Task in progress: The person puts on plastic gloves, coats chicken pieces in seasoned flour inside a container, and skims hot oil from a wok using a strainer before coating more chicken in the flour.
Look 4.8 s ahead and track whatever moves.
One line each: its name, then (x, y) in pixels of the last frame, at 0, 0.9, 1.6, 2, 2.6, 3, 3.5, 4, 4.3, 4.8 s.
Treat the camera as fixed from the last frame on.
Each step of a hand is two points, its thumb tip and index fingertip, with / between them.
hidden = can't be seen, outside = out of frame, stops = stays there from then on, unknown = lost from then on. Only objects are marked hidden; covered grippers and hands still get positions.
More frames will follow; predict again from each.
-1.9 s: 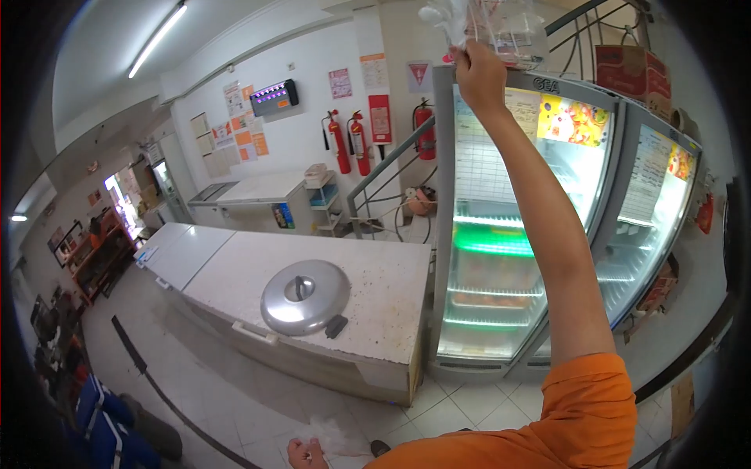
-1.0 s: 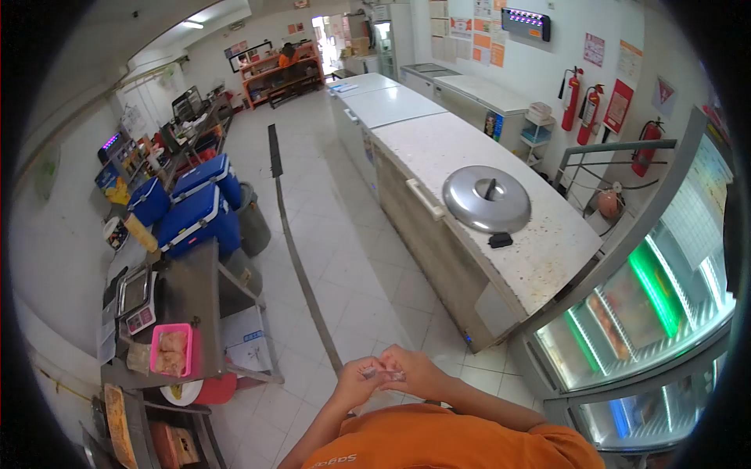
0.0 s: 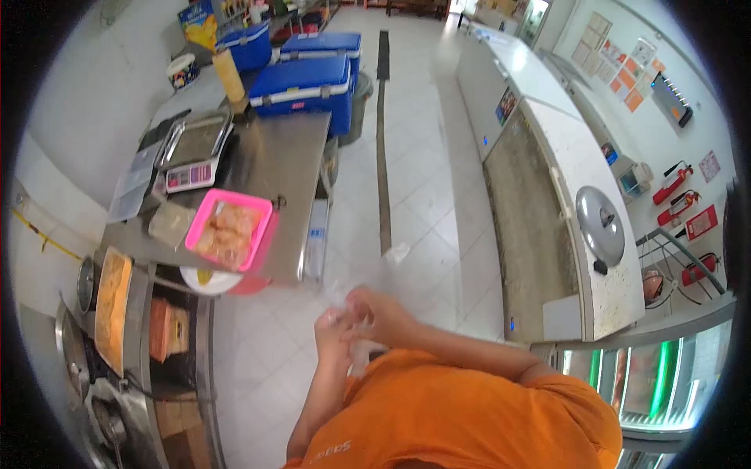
left hand: (350, 309)/(348, 315) (275, 215)/(279, 216) (292, 208)/(291, 205) (309, 206)/(308, 207) (299, 212)/(296, 208) (297, 214)/(292, 212) (302, 215)/(298, 217) (272, 290)/(268, 298) (277, 373)/(274, 379) outside
right hand: (349, 333)/(351, 311) (287, 219)/(293, 220) (293, 182)/(284, 187) (300, 178)/(295, 180) (308, 236)/(308, 237) (304, 241)/(306, 240) (292, 249)/(291, 244) (280, 316)/(274, 312) (289, 373)/(286, 371) outside

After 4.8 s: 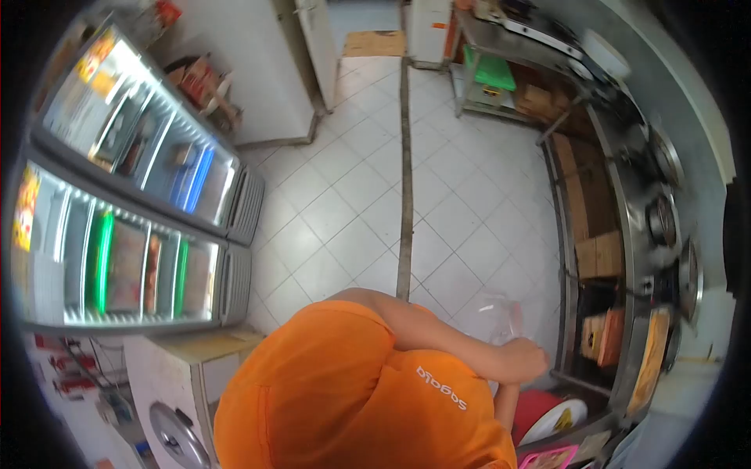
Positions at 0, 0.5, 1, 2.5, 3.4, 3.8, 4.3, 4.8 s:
left hand: (531, 366)/(534, 357) (488, 269)/(489, 263) (448, 282)/(447, 278) (460, 232)/(461, 239) (621, 298)/(624, 291) (662, 270)/(664, 266) (675, 254)/(673, 250) (668, 249)/(673, 252)
right hand: (501, 340)/(502, 328) (506, 239)/(489, 230) (460, 227)/(426, 225) (538, 217)/(449, 214) (652, 307)/(638, 293) (644, 293)/(640, 283) (670, 257)/(661, 258) (676, 285)/(673, 286)

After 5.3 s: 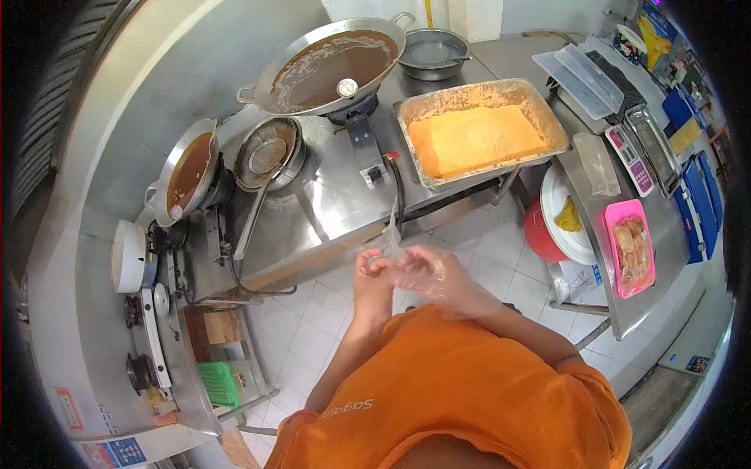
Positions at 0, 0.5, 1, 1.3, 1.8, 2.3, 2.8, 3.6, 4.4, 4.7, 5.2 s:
left hand: (398, 264)/(379, 249) (402, 264)/(385, 247) (382, 276)/(370, 270) (397, 277)/(405, 270) (392, 255)/(406, 252) (361, 258)/(387, 242) (392, 232)/(418, 227) (584, 208)/(618, 218) (676, 260)/(664, 292) (684, 225)/(675, 259) (699, 194)/(702, 230)
right hand: (403, 279)/(409, 267) (414, 265)/(421, 264) (421, 257)/(426, 261) (421, 258)/(424, 262) (402, 285)/(402, 283) (385, 295)/(386, 298) (397, 285)/(396, 283) (548, 256)/(528, 257) (650, 252)/(645, 263) (675, 228)/(662, 233) (655, 139)/(642, 140)

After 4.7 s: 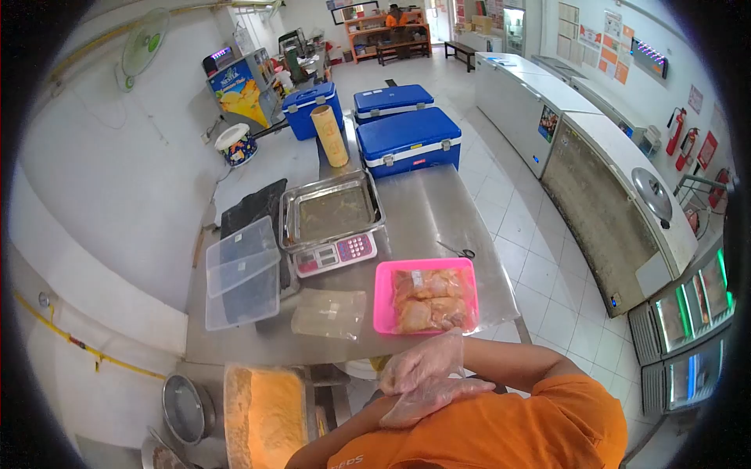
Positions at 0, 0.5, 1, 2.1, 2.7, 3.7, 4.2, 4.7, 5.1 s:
clear plastic bag of chicken: (431, 300) (431, 300) (429, 302) (429, 303) (429, 302) (428, 307) (426, 277) stops
raw chicken piece: hidden hidden hidden hidden (404, 278) (403, 261) (235, 413) outside outside
left hand: (413, 377)/(454, 371) (378, 314)/(434, 310) (373, 296)/(380, 296) (420, 293)/(418, 281) (420, 294)/(417, 287) (400, 283)/(404, 279) (225, 420)/(231, 400) outside (247, 467)/(249, 457)
right hand: (412, 394)/(414, 385) (298, 317)/(298, 323) (444, 278)/(446, 264) (422, 276)/(422, 269) (420, 271)/(420, 265) (415, 270)/(406, 257) (247, 421)/(220, 399) outside outside

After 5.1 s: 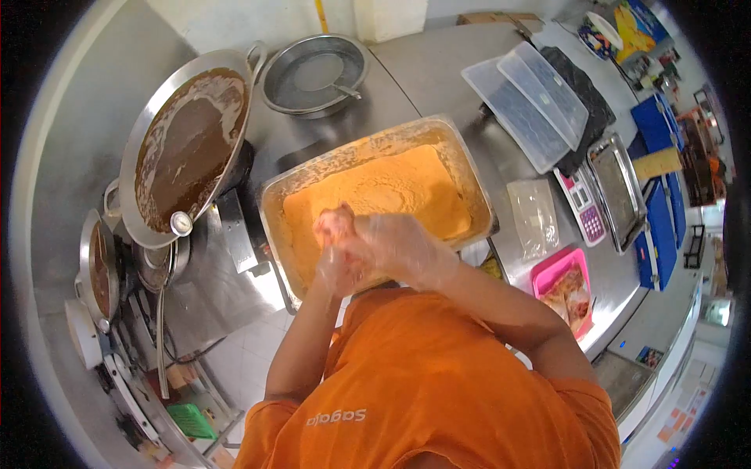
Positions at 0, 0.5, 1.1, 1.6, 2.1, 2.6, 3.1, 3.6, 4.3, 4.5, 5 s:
clear plastic bag of chicken: (568, 295) (557, 306) (552, 298) (554, 307) (564, 306) stops
raw chicken piece: (337, 227) (393, 201) (406, 195) (406, 195) (406, 195) hidden hidden hidden hidden hidden hidden
raw chicken piece: hidden hidden hidden (582, 293) (556, 251) (423, 201) (377, 191) (386, 177) (383, 173) (379, 174) (375, 195)
left hand: (337, 224)/(356, 218) (397, 191)/(394, 193) (546, 215)/(533, 202) (571, 271)/(560, 269) (561, 247)/(549, 229) (412, 196)/(434, 195) (360, 179)/(387, 175) (378, 171)/(388, 169) (368, 171)/(384, 171) (361, 170)/(382, 165) (366, 184)/(384, 190)
right hand: (349, 254)/(353, 242) (595, 264)/(593, 262) (591, 296)/(596, 302) (585, 305)/(586, 299) (564, 242)/(557, 236) (435, 208)/(440, 204) (386, 228)/(391, 224) (385, 191)/(397, 183) (387, 192)/(394, 179) (383, 195)/(389, 185) (376, 210)/(383, 211)

